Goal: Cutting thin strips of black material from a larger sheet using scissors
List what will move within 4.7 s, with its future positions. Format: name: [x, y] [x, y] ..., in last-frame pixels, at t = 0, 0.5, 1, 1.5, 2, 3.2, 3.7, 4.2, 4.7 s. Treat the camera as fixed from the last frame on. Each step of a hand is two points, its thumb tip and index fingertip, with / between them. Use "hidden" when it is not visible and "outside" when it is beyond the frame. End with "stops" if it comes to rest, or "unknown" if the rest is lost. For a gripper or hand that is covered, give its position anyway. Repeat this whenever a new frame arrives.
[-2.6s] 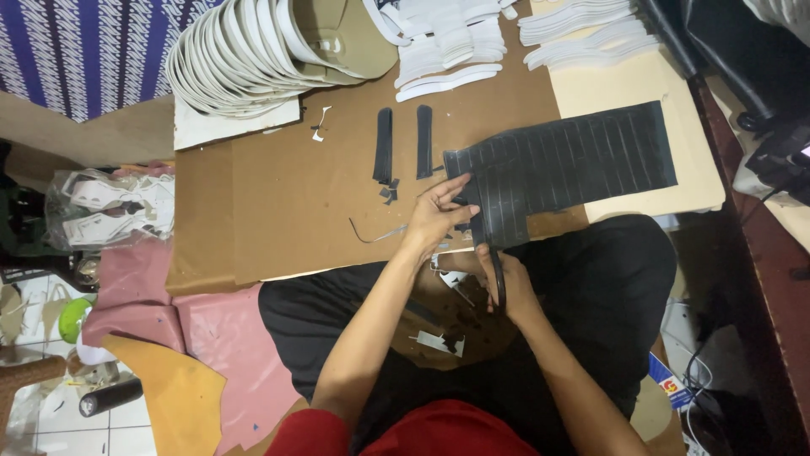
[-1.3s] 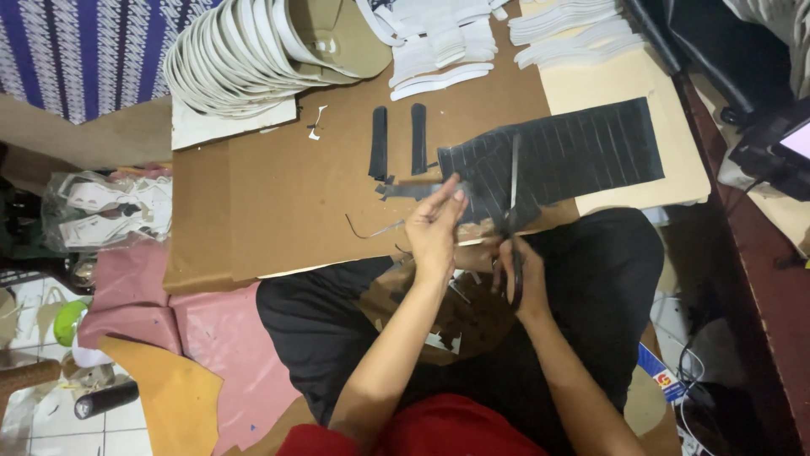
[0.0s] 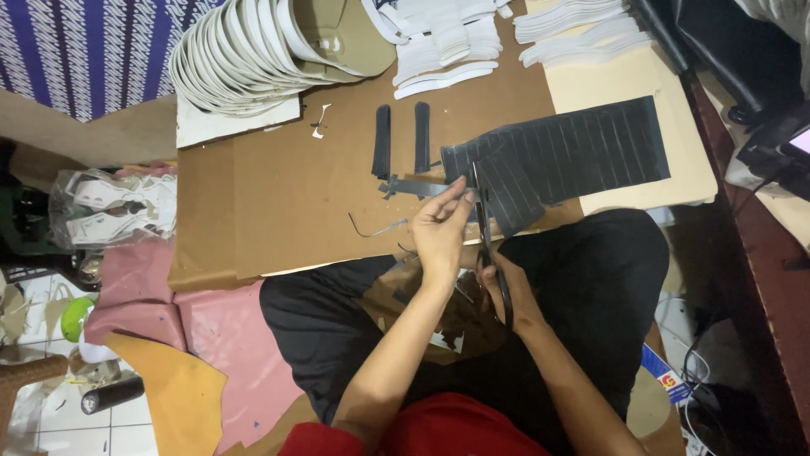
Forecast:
black-handled scissors: [487, 248] [487, 245] [486, 246] [497, 240] [553, 215] [470, 264] [472, 264] [488, 251] [553, 226]
thin black strip: [430, 189] [432, 185] [435, 170] [421, 177] [465, 234] [415, 222] [417, 228] [427, 221] [469, 250]
left hand: [472, 197]/[461, 182] [467, 200]/[456, 180] [467, 199]/[454, 172] [452, 196]/[442, 177] [485, 251]/[478, 217] [432, 211]/[433, 209] [434, 211]/[434, 212] [449, 209]/[446, 204] [446, 253]/[445, 254]
right hand: [490, 263]/[477, 282] [490, 264]/[481, 281] [493, 266]/[484, 287] [491, 262]/[492, 277] [510, 231]/[526, 227] [466, 301]/[477, 300] [467, 296]/[481, 302] [477, 274]/[476, 283] [491, 249]/[510, 245]

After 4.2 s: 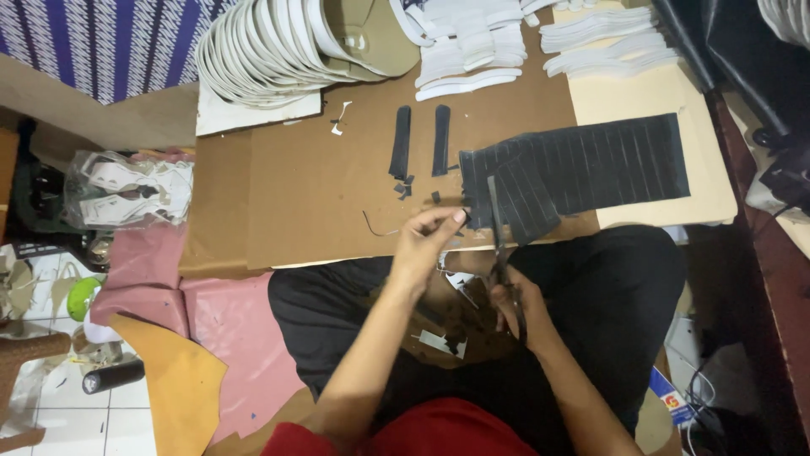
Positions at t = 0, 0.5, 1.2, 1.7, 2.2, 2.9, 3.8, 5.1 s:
black-handled scissors: [501, 258] [568, 237] [544, 236] [543, 241] [562, 243] [584, 239] [513, 269] [520, 260]
small black marked sheet: [524, 199] [524, 199] [524, 199] [524, 199] [524, 199] [513, 187] [509, 122] [526, 159]
thin black strip: [445, 224] [484, 256] [412, 187] [398, 145] [404, 142] stops
left hand: [467, 213]/[463, 209] [461, 257]/[459, 259] [416, 180]/[412, 176] [404, 138]/[390, 136] [416, 136]/[392, 118] [487, 165]/[478, 152] [487, 168]/[486, 120] [507, 209]/[510, 161]
right hand: [490, 280]/[487, 289] [505, 256]/[523, 253] [493, 275]/[521, 273] [493, 277]/[518, 275] [510, 271]/[532, 271] [542, 246]/[558, 251] [499, 298]/[499, 286] [517, 278]/[501, 287]

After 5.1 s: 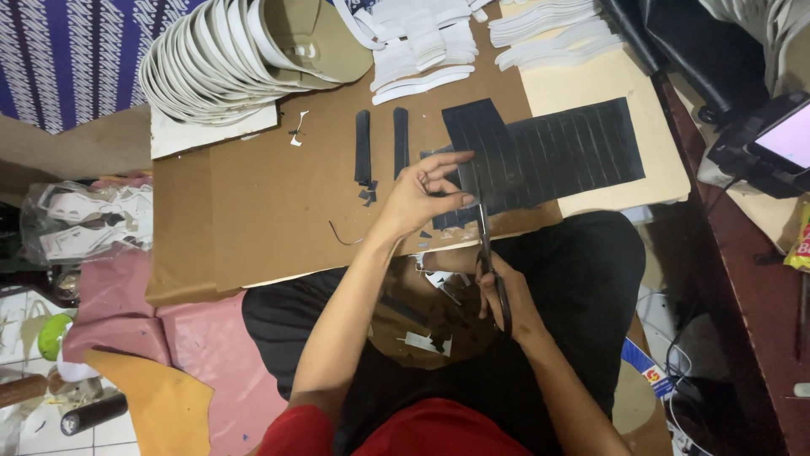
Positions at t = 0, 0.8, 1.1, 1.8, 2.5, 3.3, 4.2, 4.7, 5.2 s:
small black marked sheet: [482, 155] [485, 160] [486, 157] [482, 161] [488, 173] [495, 187] [498, 194] [497, 188] [495, 184]
left hand: [471, 205]/[469, 157] [469, 205]/[465, 153] [470, 205]/[465, 160] [466, 209]/[459, 156] [470, 207]/[460, 160] [471, 202]/[458, 159] [478, 220]/[466, 176] stops
right hand: [485, 270]/[473, 281] [478, 266]/[482, 296] [483, 269]/[476, 287] [477, 267]/[480, 299] [473, 269]/[478, 292] [478, 261]/[477, 289] [480, 254]/[478, 279] stops

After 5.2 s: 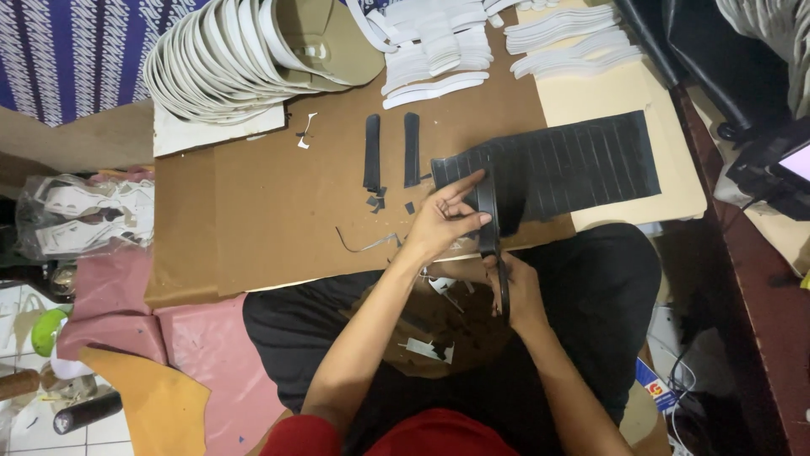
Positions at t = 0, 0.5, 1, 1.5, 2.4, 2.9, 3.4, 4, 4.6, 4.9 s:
black-handled scissors: [497, 250] [494, 253] [482, 258] [485, 260] [524, 229] [521, 234] [487, 250] [489, 252] stops
thin black strip: [486, 213] [444, 167] [437, 192] [437, 193] [471, 257] [463, 222] stops
left hand: [487, 221]/[478, 177] [455, 177]/[462, 182] [449, 193]/[455, 194] [449, 194]/[455, 194] [472, 275]/[472, 242] [459, 206]/[451, 195] [459, 200]/[463, 205] [473, 211]/[476, 219] stops
right hand: [487, 255]/[487, 283] [489, 274]/[485, 288] [479, 288]/[478, 296] [477, 283]/[485, 298] [481, 263]/[491, 252] [474, 270]/[490, 262] [478, 271]/[469, 277] [488, 280]/[466, 276] [493, 285]/[470, 277] [500, 288]/[467, 282]

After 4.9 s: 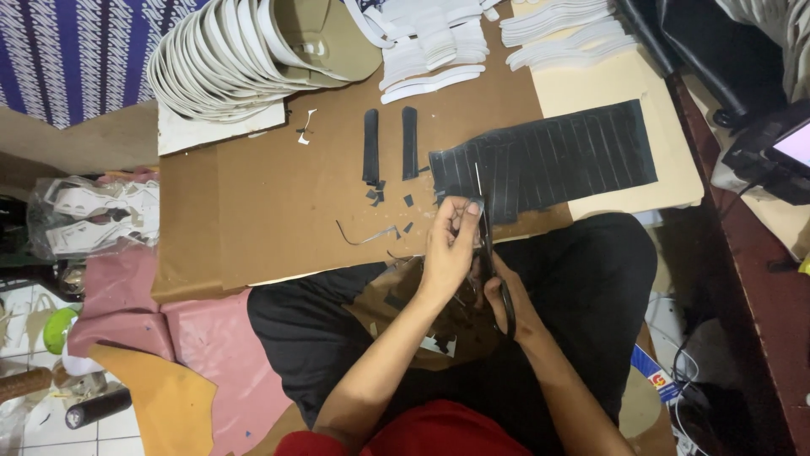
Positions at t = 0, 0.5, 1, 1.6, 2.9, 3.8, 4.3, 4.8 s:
black-handled scissors: [489, 252] [489, 252] [485, 255] [483, 256] [477, 263] [511, 226] [512, 230] [516, 236]
thin black strip: [466, 215] [466, 216] [456, 214] [447, 215] [436, 218] [464, 234] [404, 183] [412, 146]
left hand: [473, 208]/[479, 215] [473, 209]/[479, 216] [466, 209]/[470, 213] [461, 210]/[466, 213] [448, 229]/[450, 228] [463, 224]/[471, 208] [396, 181]/[397, 168] [406, 140]/[400, 138]
right hand: [499, 283]/[467, 278] [493, 282]/[467, 273] [492, 285]/[473, 290] [486, 284]/[479, 298] [496, 286]/[475, 302] [469, 265]/[484, 255] [472, 262]/[485, 268] [477, 270]/[487, 271]

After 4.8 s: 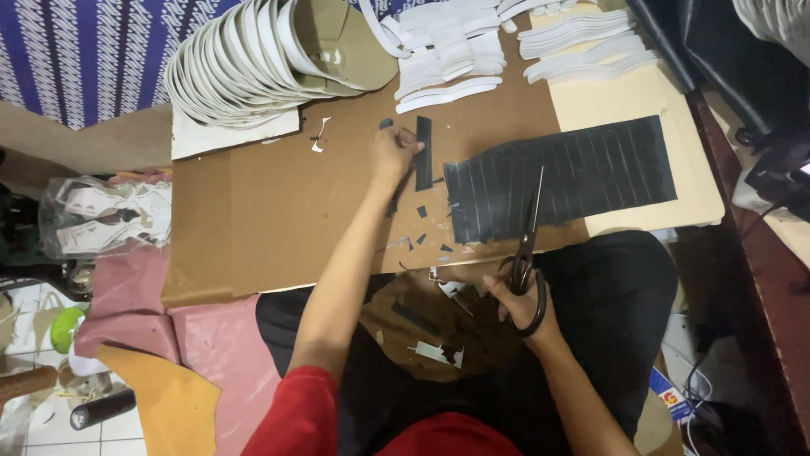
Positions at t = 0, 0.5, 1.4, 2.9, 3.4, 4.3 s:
black-handled scissors: [526, 248] [548, 243] [550, 243] [495, 267] stops
small black marked sheet: [510, 198] [510, 198] [527, 171] [496, 164] [497, 165] [499, 179]
left hand: [418, 146]/[412, 144] [481, 171]/[473, 155] [508, 192]/[499, 185] [481, 214]/[484, 163] [483, 215]/[486, 167] [486, 221]/[483, 173]
right hand: [486, 280]/[495, 281] [508, 262]/[511, 271] [505, 261]/[510, 273] [496, 291]/[482, 297] [488, 287]/[487, 307] [490, 289]/[485, 307]

